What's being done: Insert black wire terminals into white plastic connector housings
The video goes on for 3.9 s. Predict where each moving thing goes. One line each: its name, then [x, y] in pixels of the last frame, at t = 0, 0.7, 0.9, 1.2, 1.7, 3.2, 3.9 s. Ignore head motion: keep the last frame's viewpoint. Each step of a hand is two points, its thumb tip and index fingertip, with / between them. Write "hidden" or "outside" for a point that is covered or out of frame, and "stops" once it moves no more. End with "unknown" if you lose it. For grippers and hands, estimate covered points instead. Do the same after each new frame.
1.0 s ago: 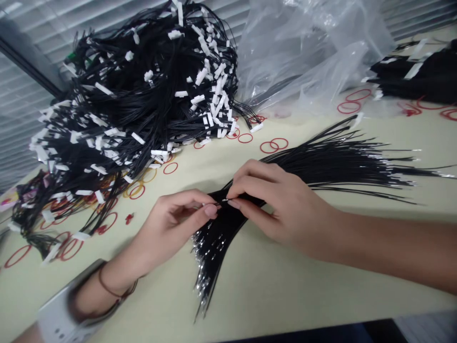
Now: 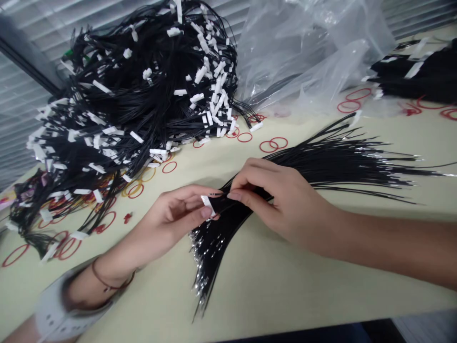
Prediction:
black wire harness with white connectors: [208, 205] [209, 202] [209, 202] [209, 204] [209, 203] [204, 191] [193, 177]
single black wire with metal terminal: [228, 196] [226, 199] [226, 203] [226, 203] [227, 207] hidden hidden
left hand: [213, 209]/[223, 193] [215, 208]/[223, 191] [213, 209]/[222, 192] [214, 208]/[223, 194] [214, 209]/[223, 195] [210, 197]/[214, 177] [200, 177]/[205, 159]
right hand: [235, 190]/[238, 200] [235, 200]/[234, 208] [234, 202]/[233, 209] [234, 202]/[235, 211] [234, 205]/[236, 213] [232, 202]/[224, 194] [232, 227]/[219, 235]

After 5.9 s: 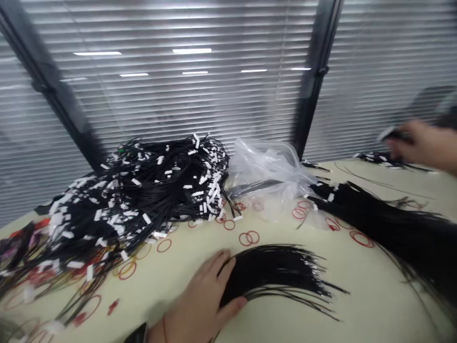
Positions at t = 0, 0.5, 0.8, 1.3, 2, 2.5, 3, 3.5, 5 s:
black wire harness with white connectors: hidden hidden hidden [167, 138] [176, 189] [220, 220] [228, 234] [229, 235] [229, 240]
single black wire with metal terminal: hidden hidden hidden hidden hidden hidden hidden [196, 289] [198, 268]
left hand: [240, 298]/[237, 258] [226, 295]/[231, 281] [199, 296]/[206, 262] [195, 284]/[203, 260] [156, 231]/[158, 220] [176, 250]/[186, 247] [186, 262]/[188, 265] [182, 264]/[190, 255] [189, 276]/[197, 270]

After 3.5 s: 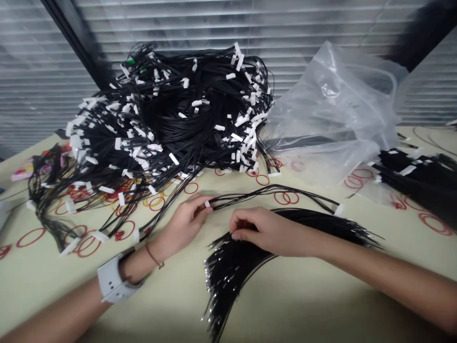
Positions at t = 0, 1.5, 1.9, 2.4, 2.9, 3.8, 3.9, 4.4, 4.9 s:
black wire harness with white connectors: [270, 188] [271, 193] [270, 194] [270, 194] [271, 193] [274, 196] stops
single black wire with metal terminal: [231, 234] [231, 215] [230, 216] [231, 218] [231, 217] [232, 217] [231, 219] [229, 223] [228, 221]
left hand: [211, 207]/[219, 200] [220, 220]/[229, 216] [220, 219]/[229, 215] [221, 221]/[230, 216] [222, 223]/[231, 220] [225, 223]/[234, 216] [225, 224]/[235, 215] stops
right hand: [236, 232]/[235, 237] [236, 215]/[234, 220] [236, 216]/[235, 222] [237, 218]/[235, 224] [236, 217]/[234, 222] [237, 218]/[234, 220] [235, 219]/[234, 221] [235, 223]/[233, 228] [233, 221]/[232, 227]

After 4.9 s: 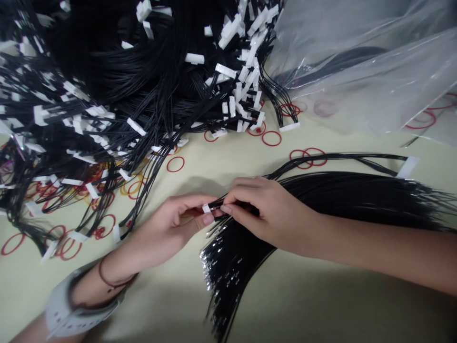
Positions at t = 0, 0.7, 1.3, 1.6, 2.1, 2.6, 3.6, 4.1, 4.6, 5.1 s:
single black wire with metal terminal: hidden hidden hidden hidden hidden hidden hidden [228, 217] [234, 201] [235, 200]
left hand: [219, 216]/[232, 199] [218, 216]/[228, 217] [217, 208]/[228, 202] [216, 208]/[227, 198] [218, 215]/[232, 204] [219, 219]/[232, 202] [214, 206]/[220, 189] [207, 205]/[217, 190] [208, 204]/[214, 191] [207, 205]/[213, 191]
right hand: [228, 207]/[229, 214] [226, 210]/[226, 216] [239, 198]/[224, 202] [245, 183]/[231, 183] [239, 211]/[214, 206] [231, 210]/[218, 205] [259, 251]/[246, 253] [235, 214]/[234, 223] [242, 199]/[248, 208] [242, 198]/[244, 207]

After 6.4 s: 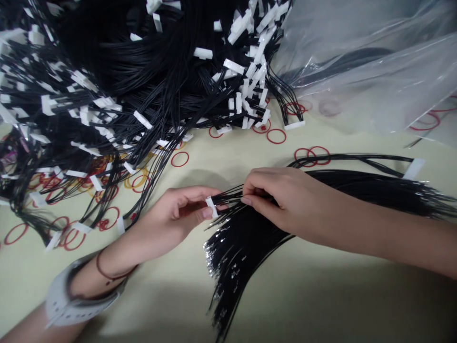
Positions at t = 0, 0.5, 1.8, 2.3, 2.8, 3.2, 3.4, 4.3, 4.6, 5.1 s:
right hand: [249, 195]/[254, 205] [250, 198]/[260, 211] [244, 200]/[249, 209] [238, 200]/[239, 205] [244, 196]/[240, 201] [240, 202]/[240, 207] [239, 200]/[238, 205] [239, 203]/[233, 201] [250, 195]/[243, 199] [246, 207]/[230, 199]

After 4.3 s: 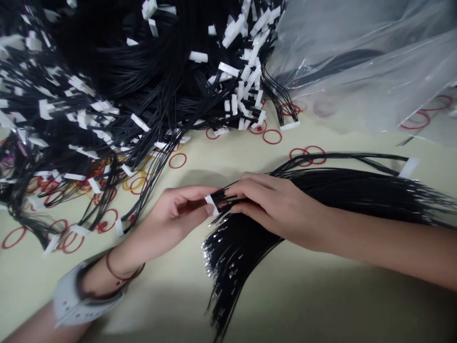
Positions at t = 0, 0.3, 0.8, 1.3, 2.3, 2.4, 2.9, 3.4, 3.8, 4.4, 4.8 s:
black wire harness with white connectors: [294, 161] [293, 159] [294, 163] [295, 162] [294, 161] [294, 161] [297, 165] [286, 165] [286, 160] stops
left hand: [218, 206]/[227, 193] [218, 204]/[225, 192] [219, 209]/[230, 195] [218, 210]/[230, 194] [218, 210]/[231, 195] [218, 212]/[231, 196] [225, 218]/[240, 204] [213, 204]/[223, 188] [209, 199]/[219, 184] stops
right hand: [235, 203]/[230, 202] [245, 195]/[239, 199] [242, 207]/[226, 200] [242, 203]/[227, 187] [240, 209]/[219, 193] [240, 209]/[219, 194] [239, 213]/[216, 205] [258, 241]/[238, 247] [262, 220]/[240, 224] [242, 199]/[238, 207] [240, 199]/[237, 206]

